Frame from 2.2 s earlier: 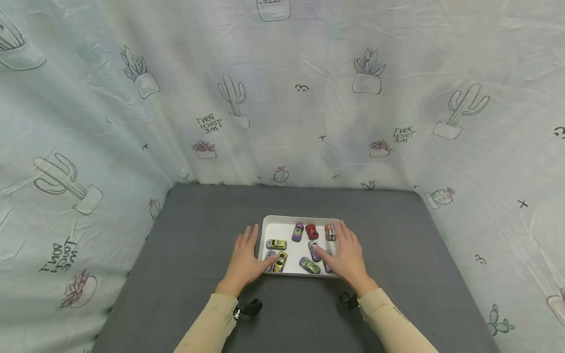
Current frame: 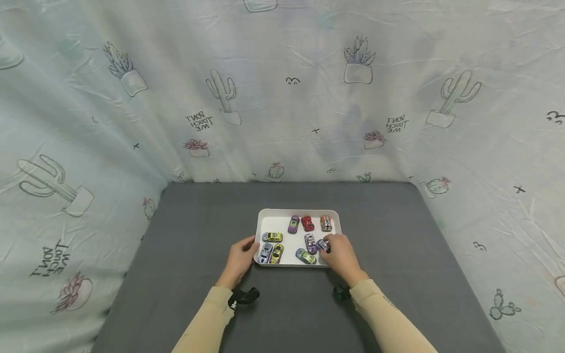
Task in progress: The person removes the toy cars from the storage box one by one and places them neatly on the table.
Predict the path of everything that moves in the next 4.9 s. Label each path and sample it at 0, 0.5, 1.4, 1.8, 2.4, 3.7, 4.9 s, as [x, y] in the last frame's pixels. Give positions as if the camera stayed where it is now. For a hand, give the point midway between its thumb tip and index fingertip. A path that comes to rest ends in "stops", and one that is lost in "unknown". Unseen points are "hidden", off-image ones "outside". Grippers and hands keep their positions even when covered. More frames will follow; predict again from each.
blue and silver toy car: [324, 245] [350, 220] [352, 216] [350, 219] stops
right hand: [321, 248] [345, 221] [350, 218] [350, 225] [349, 225] [323, 222] [304, 234]

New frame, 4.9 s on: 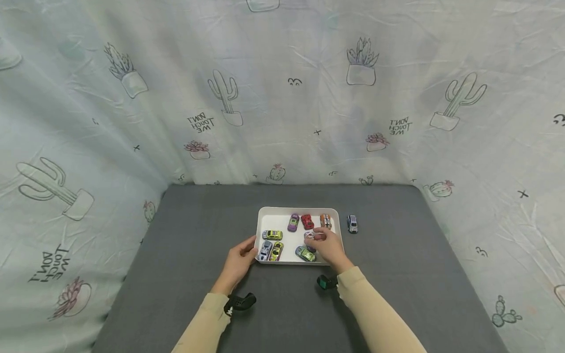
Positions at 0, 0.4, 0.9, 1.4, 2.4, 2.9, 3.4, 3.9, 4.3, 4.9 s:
purple and white toy car: [313, 236] [312, 237] [312, 236] [311, 237] [338, 225] [357, 226] [367, 223] [368, 219] [365, 220] [363, 223]
right hand: [306, 237] [307, 242] [307, 242] [307, 243] [332, 226] [354, 227] [364, 224] stops

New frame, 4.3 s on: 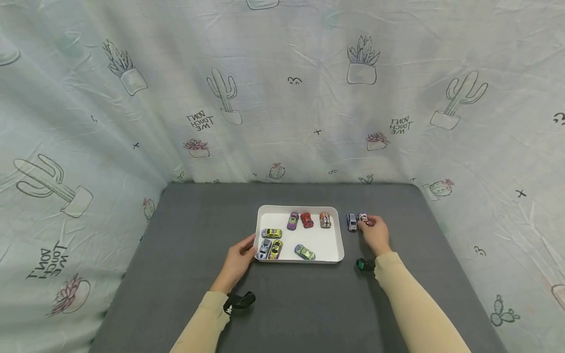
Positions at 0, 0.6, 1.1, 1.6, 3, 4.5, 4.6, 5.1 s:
right hand: [363, 221] [365, 222] [364, 221] [366, 219] [314, 234] [300, 252] [300, 252] [302, 246]

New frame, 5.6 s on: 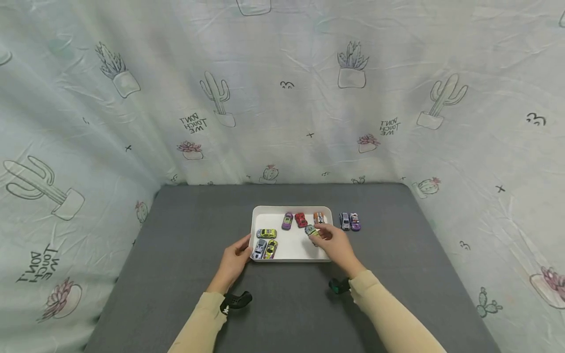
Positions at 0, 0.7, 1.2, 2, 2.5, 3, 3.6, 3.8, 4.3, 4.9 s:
green toy car: [313, 231] [351, 218] [366, 216] [366, 218] [364, 221] stops
right hand: [309, 233] [350, 220] [364, 216] [367, 217] [365, 218] [367, 220] [367, 218] [367, 215] [354, 211] [327, 213]

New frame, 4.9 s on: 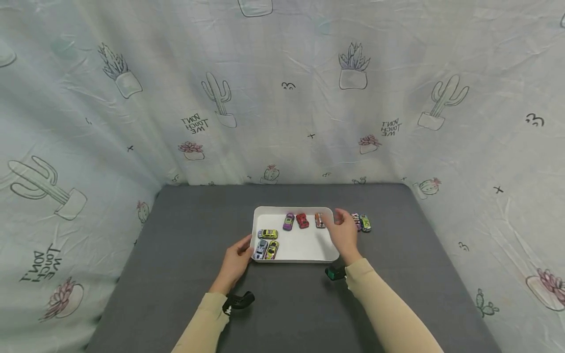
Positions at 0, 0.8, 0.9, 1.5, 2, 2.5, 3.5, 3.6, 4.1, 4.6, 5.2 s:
orange and white toy car: [320, 221] [319, 219] [319, 219] [316, 220] [315, 222] [322, 219] [358, 219] [362, 219] [372, 220] [378, 221] [379, 221]
right hand: [328, 214] [315, 218] [315, 219] [314, 221] [313, 222] [317, 219] [355, 218] [358, 218] [370, 219] [377, 220] [378, 221]

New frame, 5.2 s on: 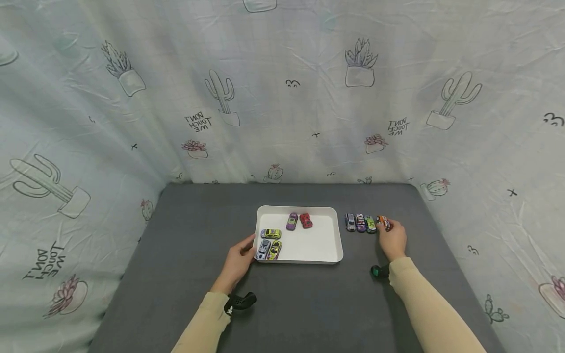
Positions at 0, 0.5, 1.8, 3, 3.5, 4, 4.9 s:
right hand: [384, 223] [384, 223] [384, 219] [329, 211] [314, 212] [308, 217] [306, 221]

